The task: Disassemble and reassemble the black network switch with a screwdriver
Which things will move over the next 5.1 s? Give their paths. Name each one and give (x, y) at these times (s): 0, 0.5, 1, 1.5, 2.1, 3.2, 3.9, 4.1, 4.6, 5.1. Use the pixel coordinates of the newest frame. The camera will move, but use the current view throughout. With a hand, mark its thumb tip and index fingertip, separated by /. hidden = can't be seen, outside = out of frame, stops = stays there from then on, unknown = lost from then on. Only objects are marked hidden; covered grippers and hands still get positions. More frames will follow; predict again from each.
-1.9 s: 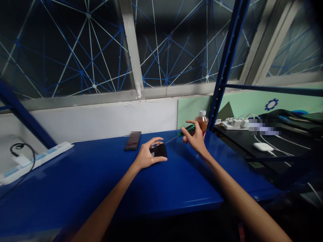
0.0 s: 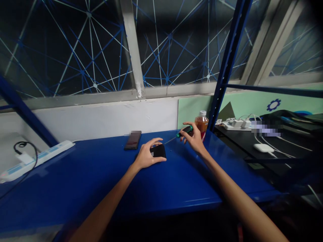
black network switch: (156, 152) (155, 151) (155, 153) (155, 158) (149, 157) stops
green and black screwdriver: (181, 134) (179, 134) (178, 136) (177, 141) (177, 141) (182, 137) (174, 136) (167, 133) (167, 135) (168, 137)
left hand: (166, 159)/(163, 140) (166, 159)/(163, 140) (165, 162)/(163, 141) (165, 166)/(165, 144) (164, 165)/(165, 142) (167, 164)/(166, 141) (161, 165)/(159, 142) (159, 151)/(156, 142) (155, 147)/(154, 151) (154, 145)/(156, 149)
right hand: (181, 130)/(184, 124) (180, 132)/(182, 125) (178, 132)/(181, 130) (177, 137)/(182, 136) (177, 136)/(181, 136) (182, 131)/(187, 130) (175, 129)/(179, 129) (168, 127)/(172, 128) (169, 128)/(172, 130) (169, 130)/(171, 131)

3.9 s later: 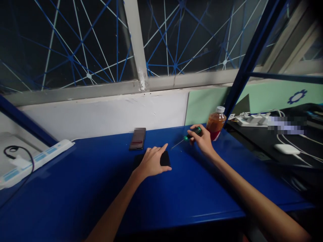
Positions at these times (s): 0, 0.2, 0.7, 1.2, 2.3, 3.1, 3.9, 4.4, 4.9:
green and black screwdriver: (187, 137) (179, 134) (178, 136) (180, 138) (179, 136) (182, 139) (189, 135) (202, 133) (203, 135)
left hand: (172, 169)/(169, 144) (170, 154)/(165, 142) (164, 150)/(163, 153) (165, 149)/(167, 153) (162, 150)/(165, 152) (166, 151)/(167, 155) (172, 147)/(173, 153) (181, 147)/(183, 151) (183, 149)/(184, 154)
right hand: (189, 129)/(192, 128) (180, 127)/(184, 127) (181, 128)/(184, 129) (181, 130)/(183, 130) (181, 130)/(185, 128) (183, 131)/(187, 130) (192, 127)/(196, 127) (204, 126)/(209, 124) (204, 128)/(209, 127)

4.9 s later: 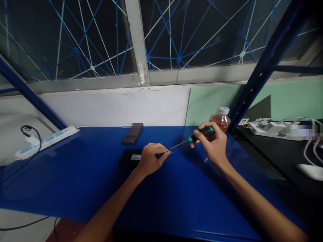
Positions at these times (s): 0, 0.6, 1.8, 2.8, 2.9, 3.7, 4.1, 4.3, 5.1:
black network switch: (136, 158) (136, 158) (144, 157) (158, 149) (158, 149) (158, 150) (158, 150) (157, 150) (155, 149)
left hand: (170, 151)/(171, 157) (172, 153)/(171, 159) (159, 170)/(163, 144) (171, 156)/(168, 136) (171, 156)/(168, 136) (172, 158)/(169, 137) (171, 158)/(168, 138) (170, 157)/(167, 137) (168, 156)/(164, 137)
right hand: (194, 131)/(201, 130) (194, 133)/(200, 132) (197, 130)/(204, 129) (199, 130)/(205, 128) (199, 130)/(205, 129) (196, 132)/(199, 129) (197, 130)/(200, 129) (199, 129)/(198, 129) (191, 135)/(196, 135)

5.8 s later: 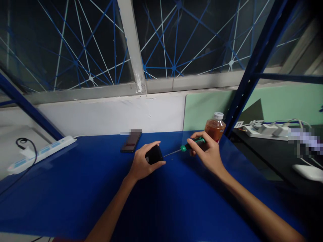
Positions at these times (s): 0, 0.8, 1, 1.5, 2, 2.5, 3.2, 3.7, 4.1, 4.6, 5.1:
black network switch: (152, 155) (155, 157) (155, 157) (152, 154) (150, 153) (147, 150) (148, 156) (151, 157) (149, 157) (148, 157) (151, 158)

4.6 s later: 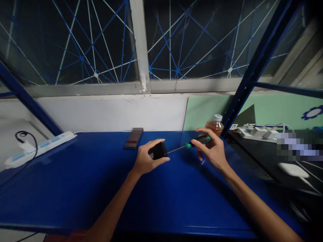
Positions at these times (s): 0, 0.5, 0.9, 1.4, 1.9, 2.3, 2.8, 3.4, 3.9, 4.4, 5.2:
black network switch: (155, 152) (158, 153) (158, 153) (156, 162) (156, 162) (156, 162) (156, 162) (156, 162) (156, 162) (156, 163) (154, 155)
green and black screwdriver: (190, 145) (191, 145) (191, 145) (193, 145) (192, 146) (192, 146) (190, 146) (190, 147) (189, 148) (193, 146) (196, 143)
left hand: (169, 159)/(166, 141) (171, 160)/(168, 142) (170, 160)/(167, 142) (172, 171)/(174, 151) (173, 171)/(174, 151) (175, 167)/(174, 151) (171, 158)/(171, 158) (171, 157)/(172, 158) (170, 156)/(173, 158) (172, 173)/(171, 152) (163, 152)/(156, 146)
right hand: (192, 142)/(195, 133) (194, 141)/(197, 131) (193, 141)/(196, 133) (193, 138)/(197, 139) (191, 141)/(194, 141) (191, 140)/(195, 140) (192, 139)/(196, 140) (193, 140)/(197, 140) (192, 142)/(197, 142) (196, 139)/(201, 139) (199, 137)/(204, 138)

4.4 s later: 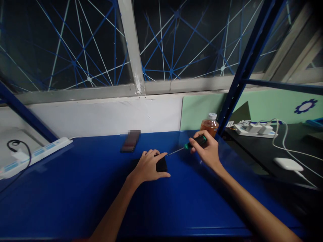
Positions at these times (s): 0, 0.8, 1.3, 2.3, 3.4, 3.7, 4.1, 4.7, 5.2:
black network switch: (153, 165) (151, 157) (149, 161) (157, 166) (157, 158) stops
left hand: (169, 174)/(167, 153) (160, 154)/(153, 148) (159, 156)/(160, 151) (156, 152)/(155, 156) (166, 169)/(165, 149) (167, 170)/(165, 149) (167, 170)/(165, 150) (167, 169)/(165, 149) (168, 171)/(167, 152)
right hand: (190, 139)/(196, 139) (193, 136)/(199, 137) (192, 137)/(198, 138) (192, 138)/(198, 138) (193, 136)/(199, 137) (192, 137)/(198, 137) (192, 137)/(196, 135) (195, 136)/(195, 132) (192, 136)/(195, 131)

